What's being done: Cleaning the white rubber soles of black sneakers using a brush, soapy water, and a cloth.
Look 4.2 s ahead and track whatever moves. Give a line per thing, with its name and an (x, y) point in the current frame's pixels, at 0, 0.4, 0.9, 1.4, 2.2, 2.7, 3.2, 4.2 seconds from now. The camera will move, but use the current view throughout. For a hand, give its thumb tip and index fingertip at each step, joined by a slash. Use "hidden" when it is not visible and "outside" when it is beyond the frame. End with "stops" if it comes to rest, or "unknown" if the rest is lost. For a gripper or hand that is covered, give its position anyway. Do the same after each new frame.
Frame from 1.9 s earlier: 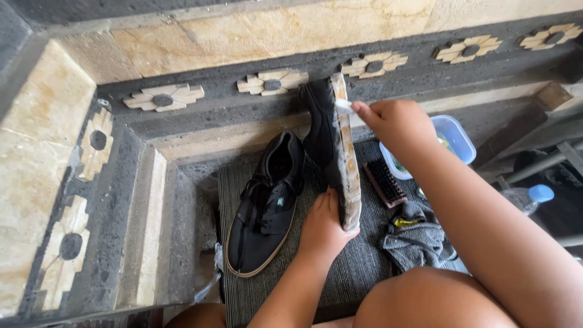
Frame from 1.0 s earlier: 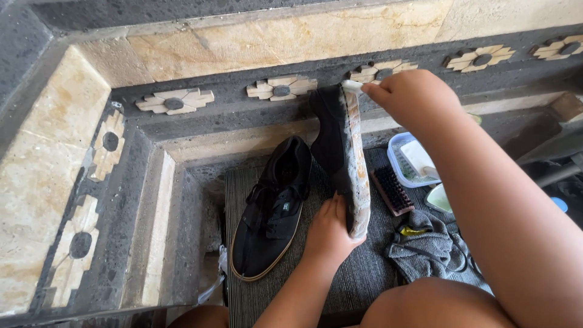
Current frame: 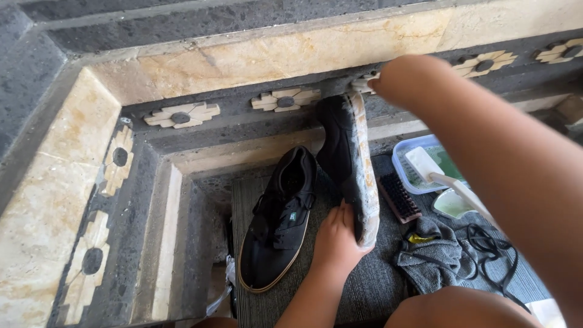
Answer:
white and green toothbrush: (401, 82) (391, 117) (388, 138) (385, 146) (411, 148) (452, 176) (471, 201) (468, 204)
left hand: (369, 241)/(349, 204) (367, 241)/(349, 203) (367, 236)/(349, 205) (366, 237)/(348, 206) (366, 240)/(347, 204) (392, 250)/(333, 217) (446, 259)/(451, 234) (411, 244)/(404, 217)
right hand: (367, 84)/(395, 90) (376, 106)/(393, 134) (362, 123)/(378, 149) (363, 135)/(371, 152) (389, 141)/(389, 149) (441, 180)/(431, 159) (450, 195)/(438, 186) (449, 196)/(437, 192)

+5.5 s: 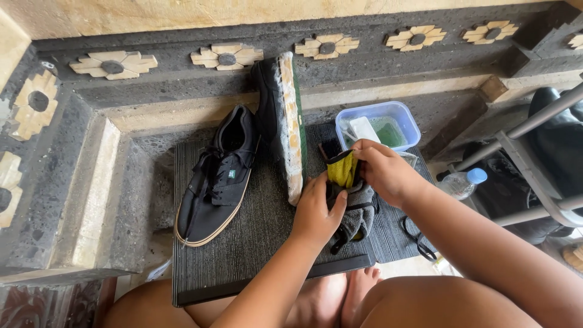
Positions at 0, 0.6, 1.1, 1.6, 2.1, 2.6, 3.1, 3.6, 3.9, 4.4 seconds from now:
black sneaker with soapy sole: (282, 125) (282, 125) (282, 125) (282, 125) (282, 125) (280, 127) (283, 126) (283, 125) (285, 126) (296, 132)
grey and yellow cloth: (350, 196) (355, 192) (370, 216) (354, 202) (349, 206) (340, 211) (339, 211) (341, 220) (343, 226) (346, 232)
left hand: (343, 192)/(329, 173) (332, 191)/(339, 168) (327, 183)/(333, 185) (329, 185)/(334, 185) (329, 223)/(329, 214) (278, 169)/(273, 153) (275, 145)/(273, 147) (273, 148)/(274, 144) (272, 154)/(276, 149) (293, 160)/(291, 151)
right hand: (358, 153)/(351, 154) (379, 146)/(374, 153) (350, 215)/(355, 187) (332, 167)/(324, 158) (324, 187)/(333, 151) (320, 186)/(318, 173) (320, 190)/(310, 161) (334, 211)/(313, 190) (332, 223)/(313, 208) (340, 237)/(320, 226)

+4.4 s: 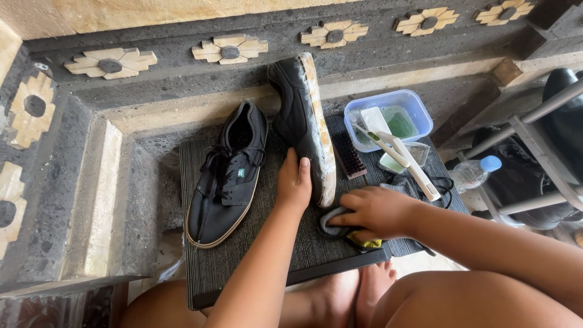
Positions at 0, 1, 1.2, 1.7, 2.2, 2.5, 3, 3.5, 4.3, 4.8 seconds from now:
grey and yellow cloth: (359, 226) (361, 223) (359, 222) (361, 223) (359, 219) (363, 209) (361, 205) (362, 208) (359, 201) (354, 202)
left hand: (303, 156)/(299, 145) (313, 160)/(297, 145) (313, 159)/(297, 145) (312, 160)/(298, 144) (312, 160)/(297, 145) (313, 160)/(299, 146) (308, 159)/(296, 144) (309, 160)/(298, 147) (312, 157)/(306, 147) (300, 152)/(312, 156)
right hand: (353, 232)/(333, 221) (341, 230)/(328, 212) (342, 227)/(328, 210) (352, 224)/(332, 213) (350, 208)/(335, 209) (355, 192)/(337, 188) (350, 192)/(332, 183) (342, 208)/(327, 195) (341, 192)/(326, 179) (337, 193)/(322, 183)

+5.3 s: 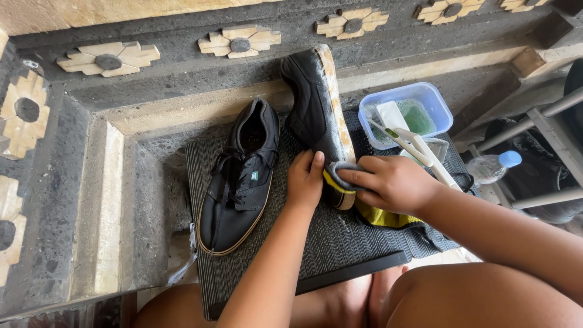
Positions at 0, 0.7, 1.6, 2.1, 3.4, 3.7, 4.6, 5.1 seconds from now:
grey and yellow cloth: (377, 201) (380, 206) (380, 195) (378, 193) (374, 188) (379, 188) (380, 197) (378, 186)
left hand: (320, 151)/(326, 154) (317, 150)/(325, 154) (310, 150)/(319, 148) (314, 150)/(323, 149) (317, 154)/(315, 168) (317, 155)/(325, 153) (315, 155)/(318, 149) (354, 195)/(329, 164)
right hand: (358, 187)/(340, 176) (359, 202)/(339, 193) (369, 168)/(347, 147) (370, 166)/(355, 140) (355, 156)/(339, 134) (365, 154)/(344, 144) (366, 174)/(348, 178) (370, 158)/(350, 144)

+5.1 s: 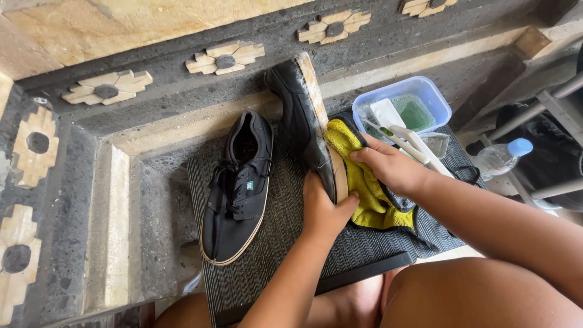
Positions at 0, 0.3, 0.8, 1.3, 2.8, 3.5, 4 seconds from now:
black sneaker with soapy sole: (308, 126) (310, 104) (299, 99) stops
grey and yellow cloth: (372, 185) (373, 181) (366, 167) (364, 173) (345, 165) (331, 156) (335, 157)
left hand: (351, 196)/(324, 166) (346, 189)/(327, 140) (331, 176)/(311, 134) (321, 176)/(314, 148) (326, 167)/(302, 152) (323, 158)/(296, 149) (328, 162)/(296, 150)
right hand: (361, 158)/(341, 145) (355, 162)/(334, 132) (342, 127)/(322, 118) (331, 132)/(305, 131) (333, 151)/(324, 132) (332, 148)/(320, 125) (336, 153)/(322, 127)

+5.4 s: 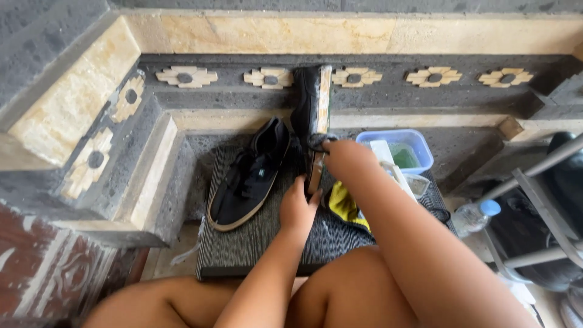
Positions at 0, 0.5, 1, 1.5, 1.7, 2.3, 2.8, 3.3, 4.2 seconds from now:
right hand: (328, 154)/(324, 148) (341, 161)/(336, 171) (337, 187)/(322, 184) (340, 189)/(315, 185) (340, 178)/(332, 177) (339, 183)/(320, 183) (347, 184)/(326, 181) (350, 184)/(324, 178) (343, 178)/(332, 167)

